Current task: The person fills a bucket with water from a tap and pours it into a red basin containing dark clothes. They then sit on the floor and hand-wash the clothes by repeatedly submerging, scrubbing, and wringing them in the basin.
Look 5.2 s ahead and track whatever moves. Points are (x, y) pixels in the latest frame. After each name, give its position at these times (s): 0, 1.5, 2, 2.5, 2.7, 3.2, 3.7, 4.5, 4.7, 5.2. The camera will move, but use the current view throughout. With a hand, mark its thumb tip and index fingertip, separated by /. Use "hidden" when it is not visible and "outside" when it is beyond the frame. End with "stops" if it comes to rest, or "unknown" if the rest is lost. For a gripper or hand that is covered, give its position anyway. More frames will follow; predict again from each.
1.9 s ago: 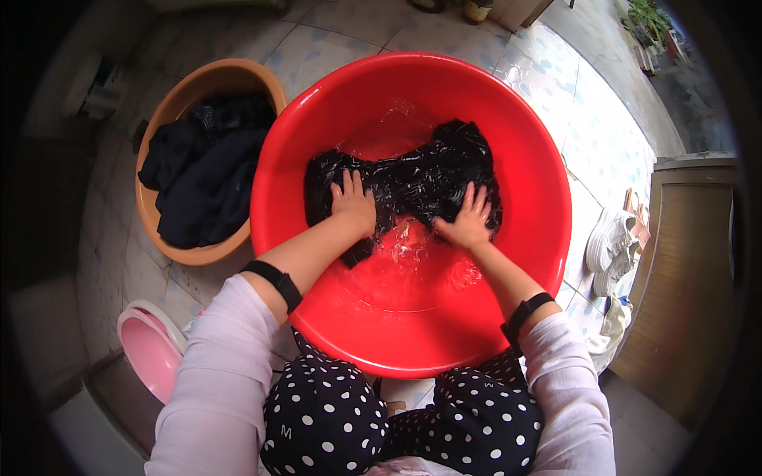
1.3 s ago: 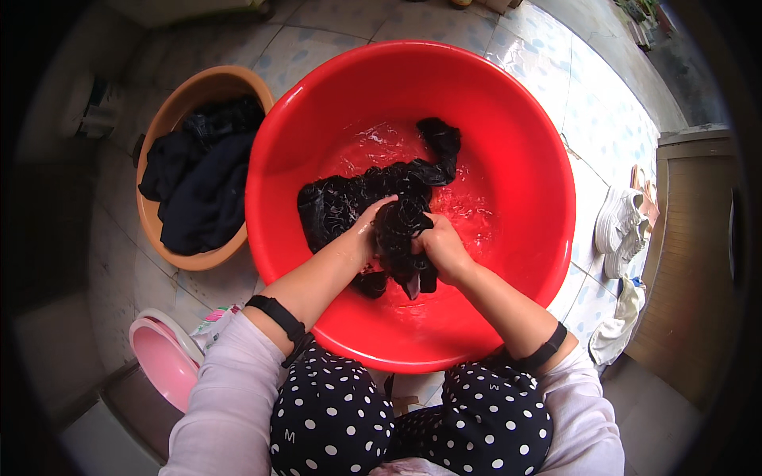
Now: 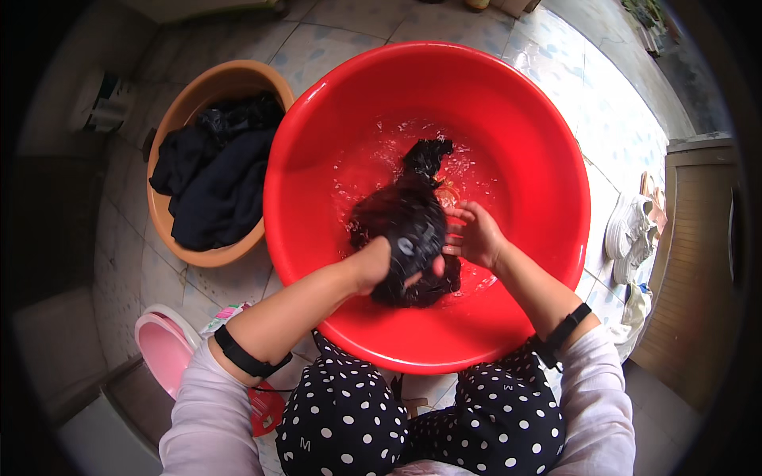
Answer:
wet black garment: (407, 232) (392, 207) (403, 207) (411, 216) (406, 215) (415, 212) (435, 241) (421, 228) (419, 208) (440, 206)
left hand: (424, 237)/(444, 245) (408, 176)/(422, 192) (413, 169)/(428, 167) (388, 178)/(398, 195) (392, 168)/(403, 198) (419, 184)/(425, 165) (390, 279)/(412, 252) (386, 169)/(411, 179) (397, 169)/(418, 173) (375, 157)/(371, 144)
right hand: (465, 202)/(443, 214) (438, 199)/(440, 192) (412, 159)/(424, 158) (455, 215)/(450, 188) (437, 189)/(439, 177) (439, 164)/(444, 176) (437, 214)/(429, 190) (384, 270)/(372, 257) (380, 232)/(380, 220) (465, 170)/(484, 145)

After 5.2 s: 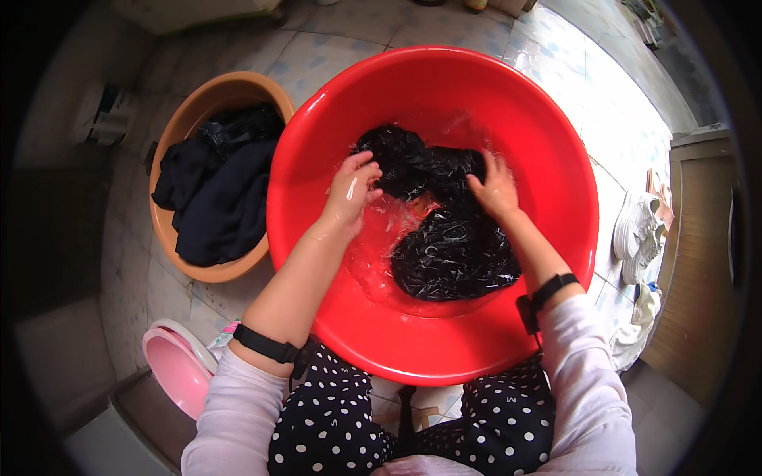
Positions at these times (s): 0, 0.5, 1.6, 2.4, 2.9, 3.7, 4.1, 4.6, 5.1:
wet black garment: (446, 214) (423, 218) (416, 230) (457, 201) (424, 210) (429, 215) (457, 240) (446, 166) (425, 187)
left hand: (379, 168)/(374, 154) (392, 207)/(394, 212) (411, 234)/(414, 220) (435, 274)/(441, 265) (380, 226)/(387, 180) (406, 192)/(403, 170) (466, 253)/(452, 183) (397, 147)/(445, 161) (382, 153)/(411, 147)
right hand: (470, 177)/(489, 150) (448, 211)/(454, 194) (441, 231)/(422, 213) (491, 168)/(502, 155) (435, 221)/(430, 184) (453, 247)/(465, 175) (433, 175)/(439, 160) (438, 158)/(468, 137) (476, 179)/(456, 176)

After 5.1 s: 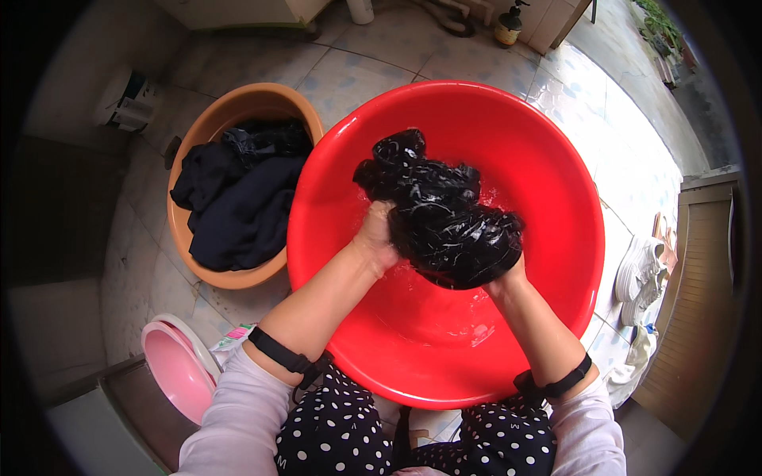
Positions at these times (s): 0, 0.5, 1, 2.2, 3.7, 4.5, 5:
wet black garment: (443, 220) (462, 237) (434, 203) (263, 155) stops
dark navy trousers: (242, 214) (242, 214) (252, 216) (466, 225) (435, 264) (448, 224) (451, 227)
left hand: (408, 188)/(436, 183) (442, 192)/(475, 198) (254, 213)/(223, 173) (324, 266)/(338, 256) (344, 287)/(347, 278) (420, 244)/(430, 203) (410, 201)/(403, 178)
right hand: (493, 219)/(474, 214) (444, 251)/(427, 251) (432, 243)/(400, 235) (509, 231)/(515, 211) (529, 225)/(545, 212) (461, 228)/(469, 196) (449, 244)/(458, 226)

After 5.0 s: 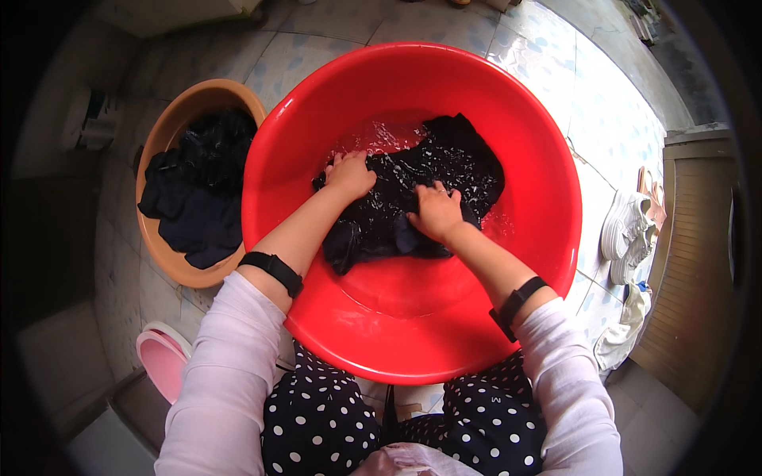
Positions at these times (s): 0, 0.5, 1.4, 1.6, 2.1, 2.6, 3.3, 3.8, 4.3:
dark navy trousers: (413, 196) (421, 239) (404, 220) (407, 231) (411, 230) (372, 225) (411, 223) (412, 227) (414, 244)
left hand: (369, 174)/(361, 152) (411, 213)/(400, 202) (325, 144)/(337, 141) (367, 157)/(347, 139) (397, 282)/(423, 262) (317, 209)/(325, 178) (372, 267)/(386, 266) (399, 257)/(402, 240) (401, 213)/(385, 217)
right hand: (413, 214)/(421, 194) (400, 350)/(395, 341) (454, 322)/(463, 303) (424, 314)/(431, 305) (435, 206)/(433, 192) (467, 225)/(479, 212) (465, 189)/(464, 165) (438, 207)/(438, 190) (430, 216)/(439, 192)

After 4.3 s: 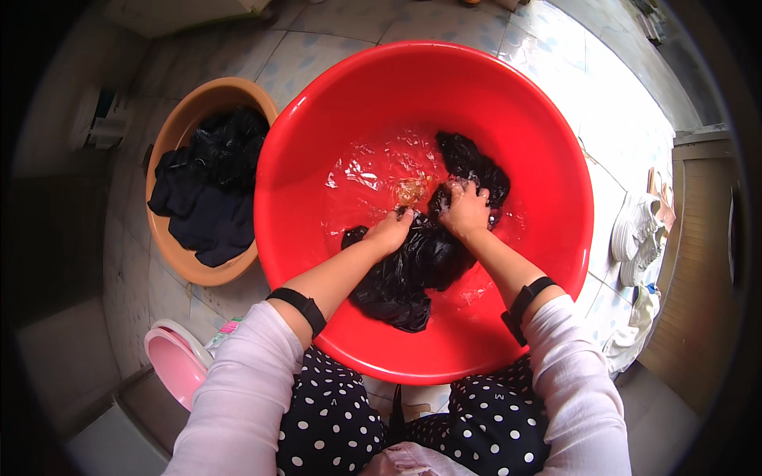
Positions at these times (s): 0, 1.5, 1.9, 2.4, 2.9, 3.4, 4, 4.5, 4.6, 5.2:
dark navy trousers: (426, 244) (408, 203) (404, 246) (422, 237) (443, 242) (417, 211) (405, 240) (420, 237) (428, 241) (528, 251)
left hand: (413, 212)/(398, 217) (400, 236)/(395, 222) (420, 334)/(419, 313) (405, 239)/(425, 242) (372, 244)/(405, 194) (390, 216)/(383, 203) (405, 243)/(400, 248) (375, 269)/(361, 259) (357, 254)/(348, 252) (462, 306)/(462, 280)
right hand: (442, 216)/(451, 191) (465, 217)/(474, 200) (398, 215)/(407, 179) (437, 244)/(428, 230) (565, 217)/(557, 192) (460, 194)/(478, 175) (414, 303)/(423, 308) (485, 238)/(469, 243) (496, 236)/(473, 242) (681, 265)/(647, 195)

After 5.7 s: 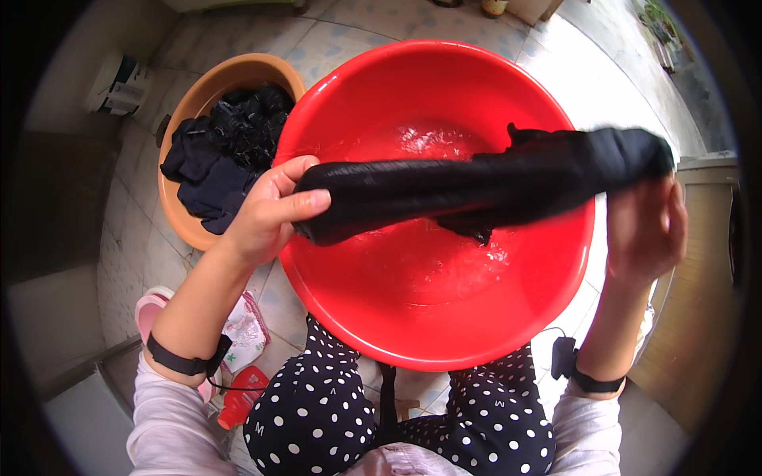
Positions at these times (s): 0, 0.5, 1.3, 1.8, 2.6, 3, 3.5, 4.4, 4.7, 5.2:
dark navy trousers: (488, 188) (436, 166) (435, 218) (436, 231) (436, 210) (430, 226) (423, 226) (423, 230) (414, 252) (612, 77)
left hand: (325, 194)/(327, 182) (409, 182)/(415, 142) (416, 237)/(405, 222) (400, 291)/(397, 278) (392, 149)/(382, 119) (401, 183)/(398, 161) (427, 166)/(441, 177) (380, 229)/(382, 220) (339, 231)/(332, 224) unknown
right hand: (670, 196)/(652, 138) (445, 208)/(451, 170) (484, 180)/(490, 181) (489, 228)/(495, 217) (499, 145)/(523, 134) (475, 191)/(484, 172) (410, 178)/(425, 162) (460, 203)/(460, 165) (506, 243)/(512, 225) unknown

